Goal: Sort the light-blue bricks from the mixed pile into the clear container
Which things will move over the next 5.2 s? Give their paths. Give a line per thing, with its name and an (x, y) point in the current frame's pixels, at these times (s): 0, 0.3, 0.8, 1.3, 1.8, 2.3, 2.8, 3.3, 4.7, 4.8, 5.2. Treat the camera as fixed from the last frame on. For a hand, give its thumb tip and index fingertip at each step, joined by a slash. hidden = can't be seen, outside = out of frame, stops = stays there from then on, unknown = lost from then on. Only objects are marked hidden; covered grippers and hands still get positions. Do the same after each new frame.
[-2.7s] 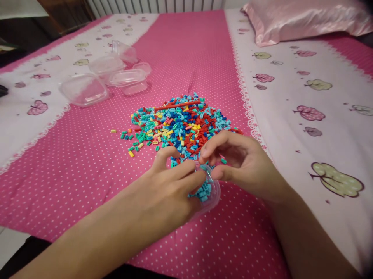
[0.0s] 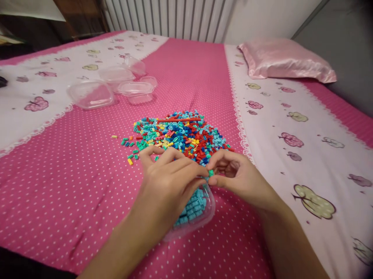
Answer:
small teal-green brick: (211, 173) (216, 169) (215, 164) (215, 163) (216, 161) (216, 161) (215, 161) (215, 161) hidden hidden hidden
left hand: (205, 172)/(209, 177) (186, 207)/(185, 206) (179, 205)/(181, 214) (187, 209)/(182, 214) (195, 205)/(180, 212) (190, 204)/(192, 212) (184, 193)/(182, 204) (202, 200)/(195, 208) (170, 211)/(175, 210) (170, 209)/(175, 209) (177, 203)/(176, 210)
right hand: (201, 188)/(209, 172) (206, 180)/(213, 169) (206, 173)/(213, 163) (207, 170)/(214, 162) (207, 168)/(214, 161) (207, 167)/(214, 160) (207, 166)/(213, 161) (208, 167)/(213, 160) (194, 201)/(195, 207) stops

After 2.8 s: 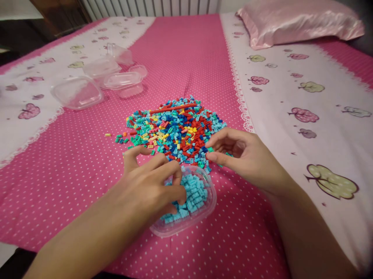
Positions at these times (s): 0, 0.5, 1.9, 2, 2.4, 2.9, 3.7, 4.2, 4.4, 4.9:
left hand: (180, 187)/(180, 199) (200, 193)/(194, 201) (165, 207)/(170, 206) (165, 206)/(171, 205) (172, 198)/(173, 205) (169, 193)/(170, 201) (157, 197)/(169, 206) (166, 201)/(168, 207) (170, 203)/(174, 210) (169, 200)/(173, 212)
right hand: (202, 157)/(208, 150) (202, 158)/(208, 149) (193, 193)/(194, 200) (193, 194)/(194, 201) (190, 194)/(191, 201) (179, 200)/(187, 206) (177, 207)/(184, 218) (185, 195)/(189, 211) (183, 196)/(191, 212) (179, 198)/(191, 207)

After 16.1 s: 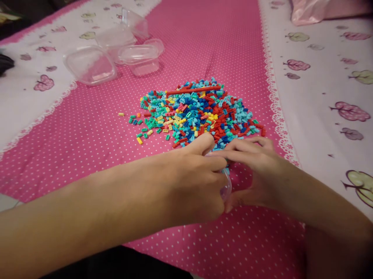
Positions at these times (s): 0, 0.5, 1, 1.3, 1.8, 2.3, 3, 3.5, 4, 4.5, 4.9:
clear container of light-blue bricks: (201, 184) (201, 184) (201, 184) (201, 184) (193, 190) (194, 193) (197, 203) (192, 190) (185, 187) (187, 185) (189, 183)
left hand: (214, 186)/(203, 197) (205, 178)/(194, 191) (203, 168)/(186, 188) (170, 183)/(174, 168) (178, 203)/(167, 172) (185, 207)/(176, 172) (177, 208)/(188, 197) (183, 201)/(173, 170) (177, 197)/(167, 166) unknown
right hand: (214, 200)/(209, 165) (214, 207)/(206, 161) (215, 211)/(207, 160) (238, 176)/(224, 141) (215, 145)/(210, 140) (215, 145)/(203, 137) (213, 147)/(201, 140) (215, 144)/(203, 136) (257, 132)/(252, 124) (248, 128)/(244, 122) (251, 129)/(251, 128)

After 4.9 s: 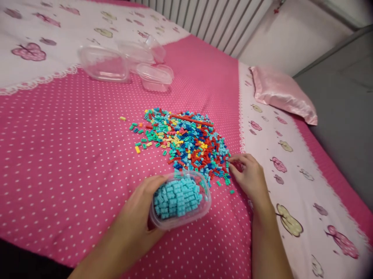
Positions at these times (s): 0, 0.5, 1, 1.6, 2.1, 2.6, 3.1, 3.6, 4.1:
small light-blue brick: (228, 160) (186, 185) (187, 191) (185, 195) (187, 195) hidden hidden hidden hidden
left hand: (169, 210)/(170, 179) (176, 216)/(172, 182) (178, 219)/(173, 183) (176, 221)/(173, 183) (175, 221)/(173, 182) stops
right hand: (231, 163)/(230, 163) (188, 185)/(186, 189) (191, 186)/(187, 193) (189, 193)/(187, 197) (190, 194)/(187, 196) (188, 191)/(188, 201) (215, 174)/(215, 172) (220, 155)/(217, 154) (219, 159)/(217, 158)

